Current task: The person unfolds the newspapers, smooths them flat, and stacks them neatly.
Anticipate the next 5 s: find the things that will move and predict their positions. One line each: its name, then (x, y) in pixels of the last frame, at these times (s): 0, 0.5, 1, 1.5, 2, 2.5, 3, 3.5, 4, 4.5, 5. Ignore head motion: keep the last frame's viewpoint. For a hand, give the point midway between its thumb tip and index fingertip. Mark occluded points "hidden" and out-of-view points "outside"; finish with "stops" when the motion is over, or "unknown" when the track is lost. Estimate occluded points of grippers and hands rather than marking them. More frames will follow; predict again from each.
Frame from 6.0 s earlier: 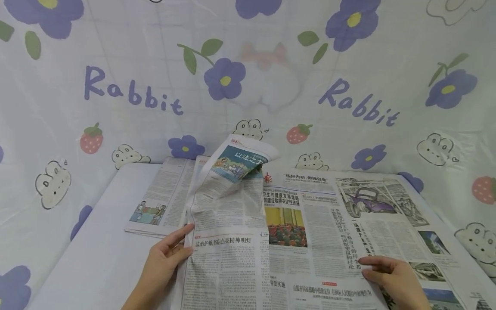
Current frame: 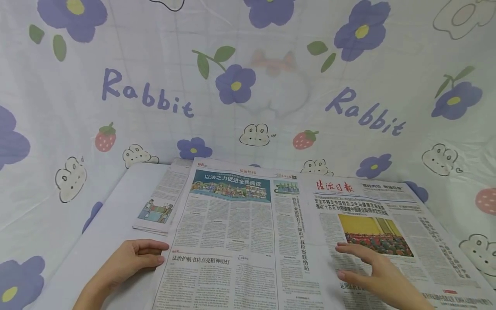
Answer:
right hand: (334, 247) (323, 247) (327, 253) (329, 256) stops

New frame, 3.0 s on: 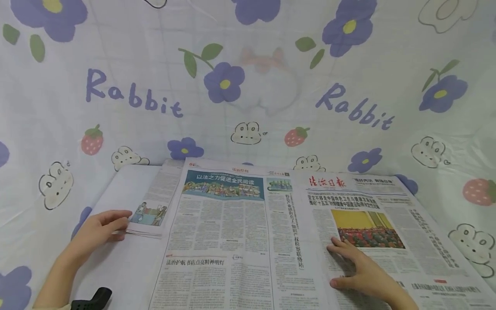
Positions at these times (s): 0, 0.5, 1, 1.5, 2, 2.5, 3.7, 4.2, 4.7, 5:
folded newspaper with cartoon illustration: (157, 197) (157, 197) (157, 199) (158, 199) (156, 199) (153, 200) (143, 207) (140, 203) (130, 191) (127, 183)
left hand: (146, 212) (154, 217) (153, 217) (152, 216) (148, 215) (149, 216) (136, 227) (123, 219) (107, 214) (102, 213)

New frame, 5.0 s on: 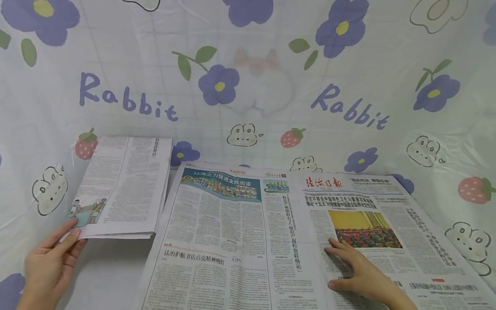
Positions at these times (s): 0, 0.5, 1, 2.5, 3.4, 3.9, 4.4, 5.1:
folded newspaper with cartoon illustration: (122, 187) (129, 187) (143, 194) (214, 224) (263, 241) (264, 239) stops
left hand: (97, 218) (100, 218) (111, 218) (193, 237) (242, 264) (241, 265) (240, 264) (238, 259)

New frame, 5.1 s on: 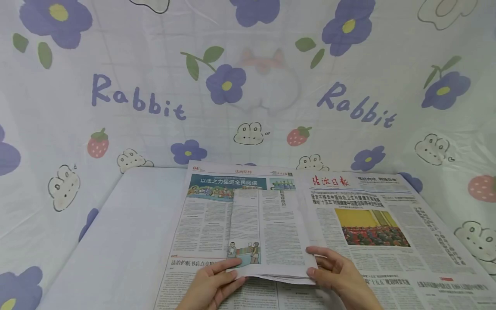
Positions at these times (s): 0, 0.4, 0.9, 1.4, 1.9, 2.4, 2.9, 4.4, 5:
folded newspaper with cartoon illustration: (268, 234) (265, 236) (259, 235) (254, 238) (253, 237) (253, 238) (254, 239) (255, 243) (256, 245)
left hand: (245, 255) (235, 249) (265, 256) (281, 259) (284, 265) (282, 266) (282, 265) (278, 262) (271, 260)
right hand: (305, 246) (304, 249) (294, 255) (288, 257) (285, 253) (284, 255) (285, 253) (280, 263) (282, 259)

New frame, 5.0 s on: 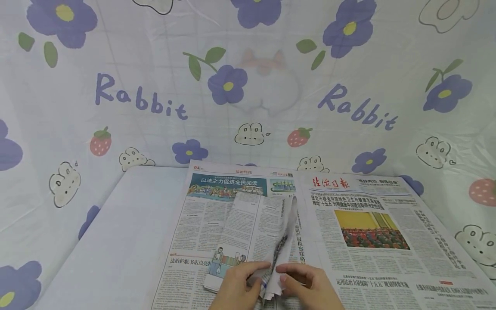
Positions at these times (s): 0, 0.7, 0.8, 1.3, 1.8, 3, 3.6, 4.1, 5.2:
folded newspaper with cartoon illustration: (254, 245) (255, 246) (253, 246) (252, 247) (253, 248) (280, 249) (276, 238) (279, 237) (281, 242)
left hand: (269, 260) (277, 262) (278, 262) (275, 262) (269, 257) (237, 246) (217, 242) (214, 243) (214, 245)
right hand: (280, 259) (284, 254) (281, 255) (278, 260) (280, 258) (328, 250) (340, 251) (345, 250) (346, 251)

